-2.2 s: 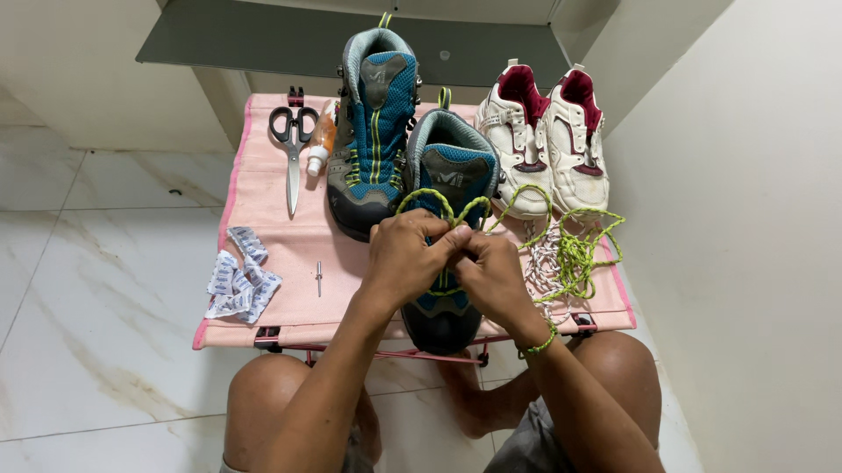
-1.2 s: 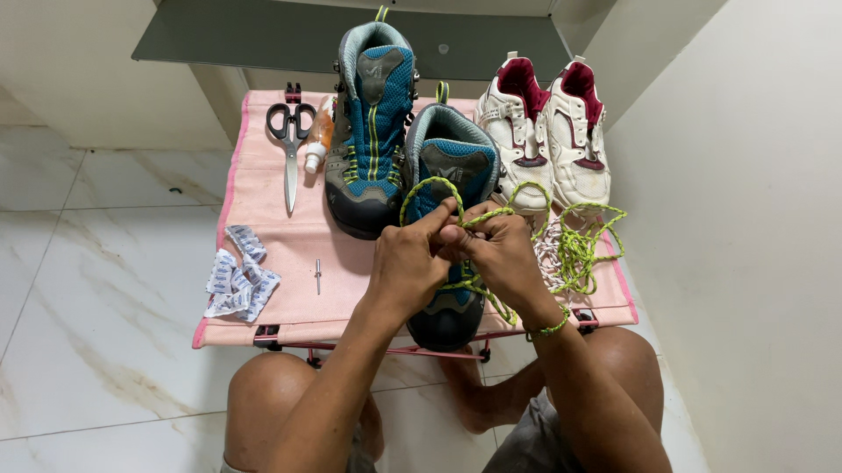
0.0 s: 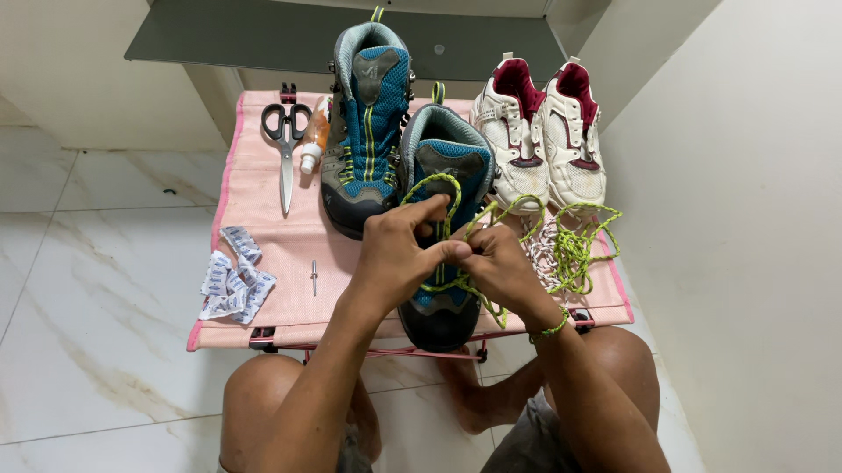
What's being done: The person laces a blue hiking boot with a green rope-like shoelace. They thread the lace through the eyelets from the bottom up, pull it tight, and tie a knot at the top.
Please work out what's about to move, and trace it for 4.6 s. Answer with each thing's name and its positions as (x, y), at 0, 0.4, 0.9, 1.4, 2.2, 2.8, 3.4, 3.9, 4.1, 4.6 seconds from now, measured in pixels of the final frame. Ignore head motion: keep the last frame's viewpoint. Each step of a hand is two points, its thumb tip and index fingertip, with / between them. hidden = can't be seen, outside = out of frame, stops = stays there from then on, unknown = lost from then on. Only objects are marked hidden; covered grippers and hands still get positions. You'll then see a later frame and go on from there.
green rope-like shoelace: (455, 234) (453, 242) (443, 245) (444, 255) (446, 272) (447, 276) (448, 277) stops
left hand: (465, 239)/(446, 192) (450, 255)/(448, 234) (448, 242)/(440, 244) (440, 256)/(434, 253) (436, 245)/(425, 250) (429, 235)/(416, 245) (436, 250)/(420, 258) (433, 252)/(423, 254) (424, 228)/(412, 239) (425, 232)/(414, 241)
right hand: (447, 247)/(454, 270) (440, 241)/(441, 245) (440, 254)/(431, 234) (447, 261)/(452, 253) (464, 246)/(465, 249) (467, 242)/(464, 247) (457, 253)/(461, 256) (454, 254)/(461, 252) (470, 235)/(466, 241) (469, 238)/(469, 245)

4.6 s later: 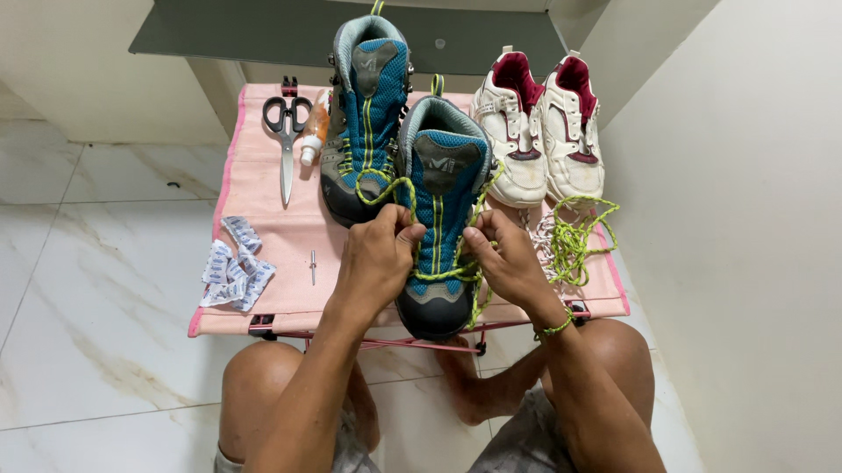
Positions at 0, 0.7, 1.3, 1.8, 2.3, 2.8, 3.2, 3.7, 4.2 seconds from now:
left hand: (421, 222)/(411, 231) (429, 244)/(421, 234) (428, 232)/(422, 229) (417, 222)/(414, 233) (436, 251)/(407, 239) (427, 243)/(415, 245) (424, 237)/(417, 238) (429, 243)/(413, 248) (416, 228)/(401, 235)
right hand: (466, 229)/(466, 236) (452, 248)/(458, 250) (457, 235)/(460, 236) (459, 227)/(460, 232) (450, 253)/(456, 240) (451, 248)/(454, 241) (453, 242)/(454, 236) (449, 251)/(459, 245) (465, 227)/(462, 234)

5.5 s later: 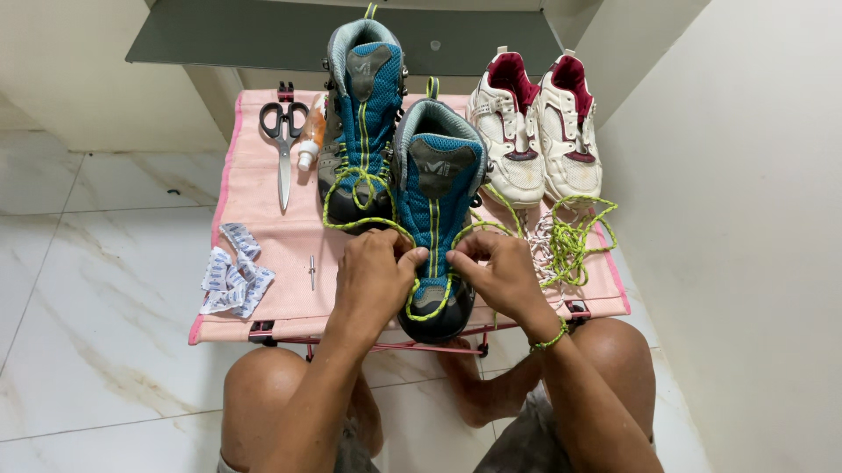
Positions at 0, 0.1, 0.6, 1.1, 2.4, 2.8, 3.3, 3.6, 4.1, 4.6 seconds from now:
left hand: (426, 247)/(410, 256) (412, 229)/(398, 248) (423, 240)/(405, 241) (420, 243)/(406, 239) (427, 244)/(411, 238) (414, 225)/(408, 234) (421, 237)/(411, 242) (414, 223)/(410, 231) (418, 230)/(413, 241) (420, 240)/(407, 242)
right hand: (448, 251)/(455, 253) (458, 236)/(460, 243) (449, 246)/(460, 251) (446, 256)/(461, 244) (447, 260)/(462, 241) (448, 243)/(456, 245) (450, 256)/(453, 255) (451, 250)/(462, 237) (456, 245)/(458, 242) (449, 255)/(459, 252)

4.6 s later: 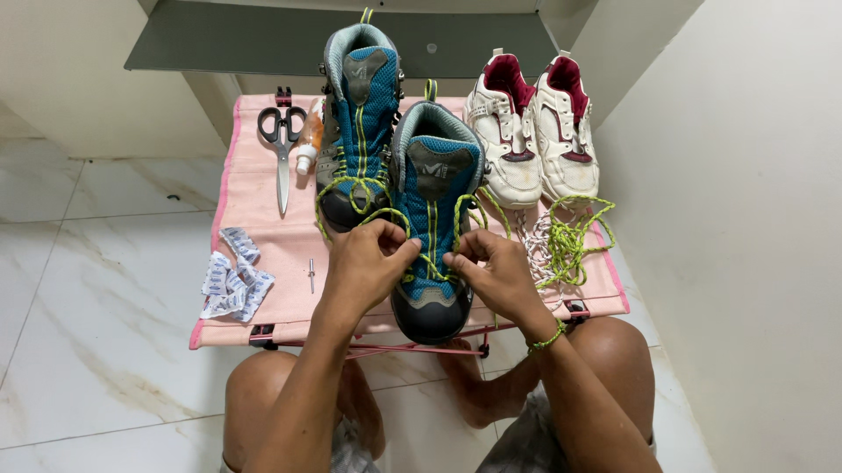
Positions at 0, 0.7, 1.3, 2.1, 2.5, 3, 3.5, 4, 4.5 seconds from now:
green rope-like shoelace: (434, 269) (432, 269) (431, 274) (424, 278) (417, 275) (417, 273) (419, 276) (427, 281) (432, 284)
left hand: (418, 242)/(404, 244) (401, 215)/(395, 233) (409, 267)/(402, 252) (406, 262)/(402, 257) stops
right hand: (447, 256)/(457, 253) (457, 242)/(460, 246) (463, 249)/(496, 232) (421, 294)/(422, 278) (412, 302)/(423, 299) (420, 298)/(423, 301) (424, 302)/(423, 298) (433, 303)/(435, 301) (449, 251)/(459, 254)

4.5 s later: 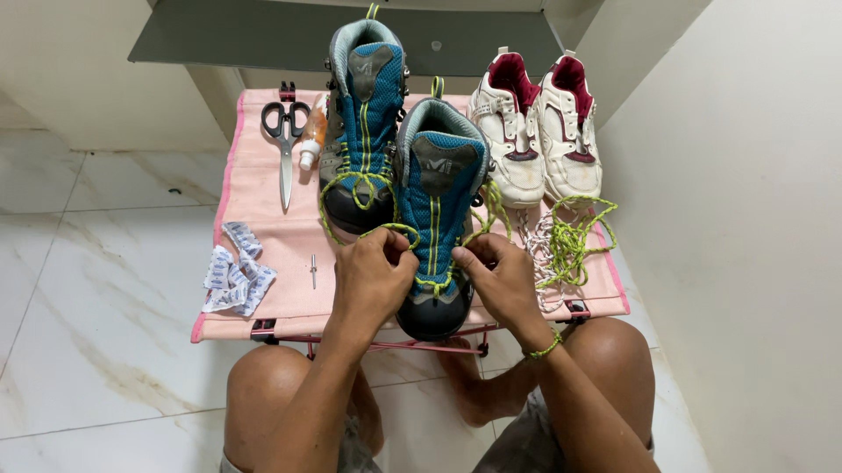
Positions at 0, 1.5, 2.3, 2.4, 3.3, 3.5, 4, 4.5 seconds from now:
green rope-like shoelace: (434, 282) (434, 272) (432, 274) (432, 274) (431, 271) (434, 263) (444, 228) (439, 217)
left hand: (407, 255)/(408, 251) (399, 226)/(395, 240) (412, 229)/(396, 242) (426, 232)/(406, 241) (402, 198)/(401, 216) (409, 179)/(421, 183) (442, 223)/(448, 194) (454, 219)/(452, 208)
right hand: (451, 249)/(461, 253) (454, 241)/(462, 250) (461, 237)/(469, 247) (448, 244)/(459, 250) (457, 220)/(459, 230) (477, 195)/(470, 201) (478, 202)/(462, 196) (434, 219)/(441, 203)

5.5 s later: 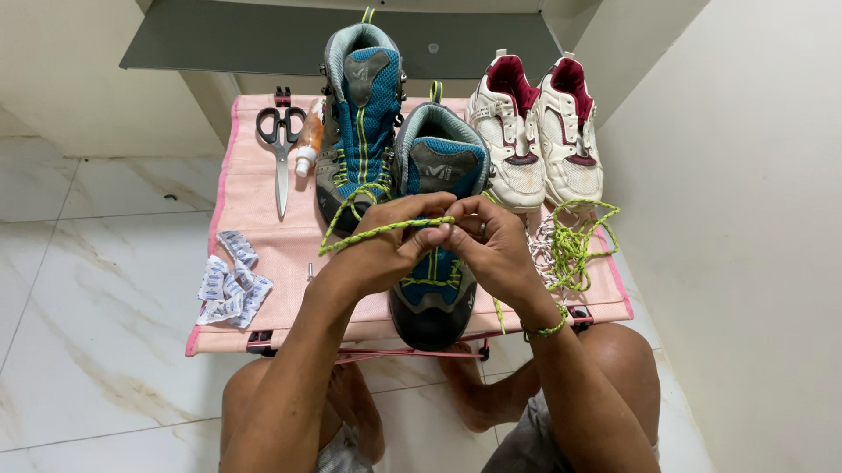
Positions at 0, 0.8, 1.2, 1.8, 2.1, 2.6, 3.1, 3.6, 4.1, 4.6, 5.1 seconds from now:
green rope-like shoelace: (434, 226) (429, 252) (435, 239) (432, 249) (436, 243) (429, 244) (441, 232) (441, 233) (445, 234) (443, 227) (445, 234)
left hand: (449, 228)/(460, 193) (317, 173)/(272, 212) (452, 249)/(439, 238) (329, 194)/(325, 193) (447, 236)/(436, 214) (355, 224)/(351, 224) (464, 255)/(455, 215) (440, 233)/(445, 231) (445, 239)/(453, 238) (461, 244)/(443, 212) (462, 239)/(455, 219)
right hand: (440, 224)/(440, 216) (493, 204)/(505, 190) (469, 228)/(487, 202) (493, 192)/(502, 191) (479, 198)/(486, 198) (502, 192)/(509, 192) (469, 215)/(472, 214) (468, 213)/(468, 215) (455, 220)/(455, 225) (468, 209)/(470, 215) (458, 215)/(459, 227)

